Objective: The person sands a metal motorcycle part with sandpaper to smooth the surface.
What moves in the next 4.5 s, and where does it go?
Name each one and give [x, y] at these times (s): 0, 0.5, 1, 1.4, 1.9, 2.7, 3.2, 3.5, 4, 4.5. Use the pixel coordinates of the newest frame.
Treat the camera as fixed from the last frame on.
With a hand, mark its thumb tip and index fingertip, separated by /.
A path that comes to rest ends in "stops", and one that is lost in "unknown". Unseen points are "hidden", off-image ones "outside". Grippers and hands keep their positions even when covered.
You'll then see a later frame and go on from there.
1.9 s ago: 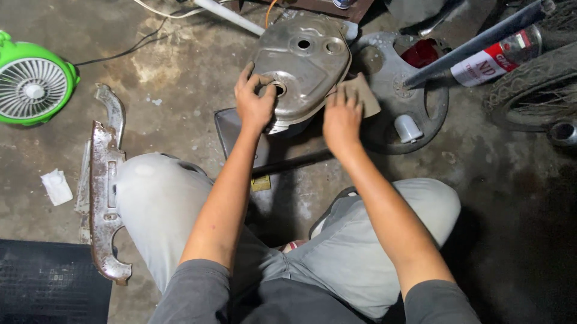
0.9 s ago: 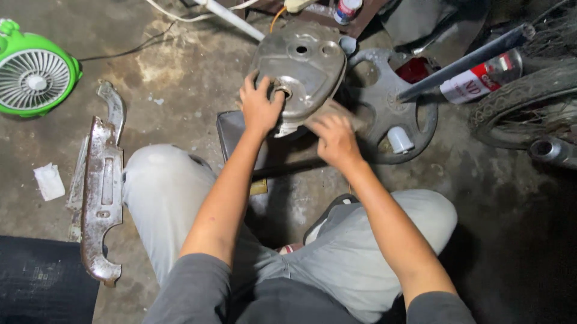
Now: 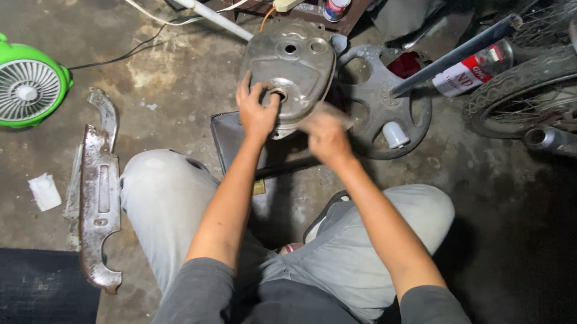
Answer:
metal motorcycle fuel tank: [288, 74] [289, 74] [301, 81] [303, 81] [302, 82] [296, 85] [305, 111] [308, 125] [306, 121] [308, 117]
brown sandpaper sheet: [326, 118] [329, 118] [351, 110] [374, 81] [362, 106] [351, 124] [353, 116] [341, 116] [328, 117] [316, 110]
left hand: [276, 97]/[272, 87] [279, 98]/[275, 89] [279, 101]/[279, 93] [274, 105]/[275, 98] [279, 103]/[279, 95] [271, 104]/[270, 97] [276, 124]/[270, 94] [288, 129]/[278, 83] [279, 119]/[270, 82] [263, 111]/[242, 87]
right hand: [311, 132]/[302, 126] [317, 133]/[306, 128] [338, 123]/[322, 119] [363, 96]/[347, 90] [335, 115]/[334, 110] [344, 135]/[328, 120] [338, 126]/[332, 111] [324, 130]/[316, 120] [302, 134]/[305, 110] [289, 131]/[289, 110]

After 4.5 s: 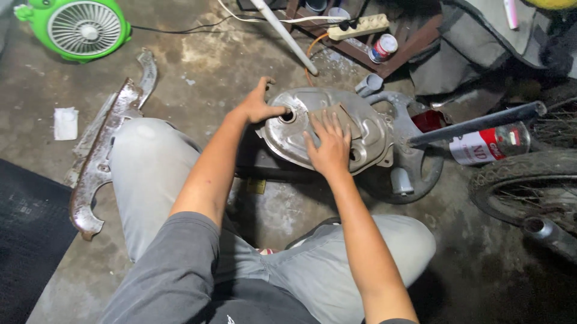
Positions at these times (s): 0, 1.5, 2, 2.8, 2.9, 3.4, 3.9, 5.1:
metal motorcycle fuel tank: [325, 130] [316, 134] [312, 126] [311, 134] [308, 132] [309, 120] [317, 131] [319, 130]
brown sandpaper sheet: [335, 124] [328, 130] [384, 130] [382, 94] [379, 90] [373, 93] [333, 133] [334, 129]
left hand: [286, 111]/[274, 83] [260, 92]/[267, 86] [256, 91]/[262, 87] [294, 119]/[280, 94] [289, 115]/[275, 98] [296, 93]/[279, 87] [307, 97]/[291, 90] [300, 93]/[287, 92]
right hand: [304, 135]/[311, 116] [302, 151]/[304, 132] [356, 132]/[367, 120] [376, 104]/[375, 112] [374, 99]/[374, 107] [364, 106]/[356, 78] [306, 150]/[312, 129] [313, 139]/[315, 126]

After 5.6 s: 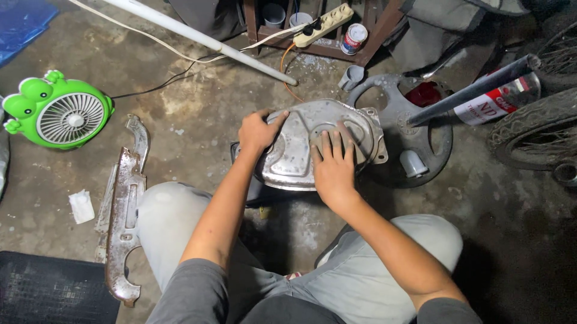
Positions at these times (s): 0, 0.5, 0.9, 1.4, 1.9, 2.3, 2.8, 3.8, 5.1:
metal motorcycle fuel tank: [314, 144] [316, 149] [313, 150] [313, 156] [313, 150] [314, 148] [313, 149] [316, 150] [300, 152]
brown sandpaper sheet: [334, 142] [340, 138] [339, 147] [336, 144] [338, 140] [337, 142] [336, 142] [338, 136] [349, 127]
left hand: [285, 115]/[274, 116] [293, 116]/[281, 115] [293, 115]/[280, 115] [293, 118]/[279, 117] [290, 114]/[274, 115] [286, 112]/[272, 116] [286, 112]/[271, 115] [286, 114]/[272, 118] [268, 113]/[262, 122]
right hand: [314, 163]/[313, 146] [322, 157]/[319, 140] [323, 167]/[318, 150] [319, 163]/[314, 150] [319, 157]/[315, 142] [315, 171]/[314, 148] [316, 171]/[314, 146] [320, 153]/[316, 137] [336, 156]/[320, 140]

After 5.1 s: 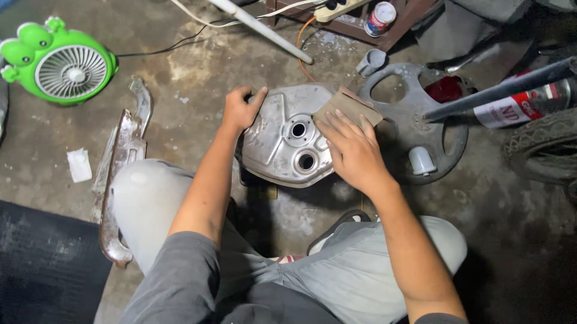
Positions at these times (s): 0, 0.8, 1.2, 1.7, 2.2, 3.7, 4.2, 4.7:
metal motorcycle fuel tank: [296, 135] [295, 139] [295, 135] [297, 137] [297, 144] [303, 146] [294, 149] [301, 138]
brown sandpaper sheet: [347, 112] [321, 99] [334, 101] [332, 110] [328, 122] [319, 105] [323, 120] [321, 106]
left hand: [264, 91]/[257, 100] [259, 93]/[251, 101] [261, 90]/[250, 99] [270, 92]/[257, 100] [271, 94]/[260, 102] [280, 105]/[263, 97] [281, 106]/[267, 102] [279, 99]/[263, 100]
right hand: [330, 142]/[316, 123] [317, 123]/[302, 110] [321, 128]/[310, 109] [320, 134]/[310, 119] [289, 160]/[309, 123] [273, 135]/[296, 101] [275, 159]/[298, 119] [275, 136]/[297, 103]

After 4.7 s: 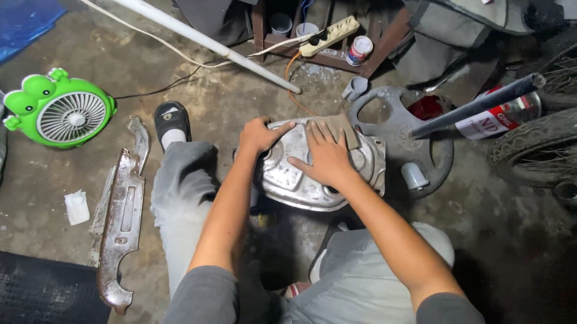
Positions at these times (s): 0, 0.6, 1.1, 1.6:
brown sandpaper sheet: [333, 132] [338, 141] [335, 135] [334, 148]
right hand: [290, 161]/[309, 129] [294, 170]/[313, 138] [296, 164]/[313, 133] [293, 183]/[308, 147]

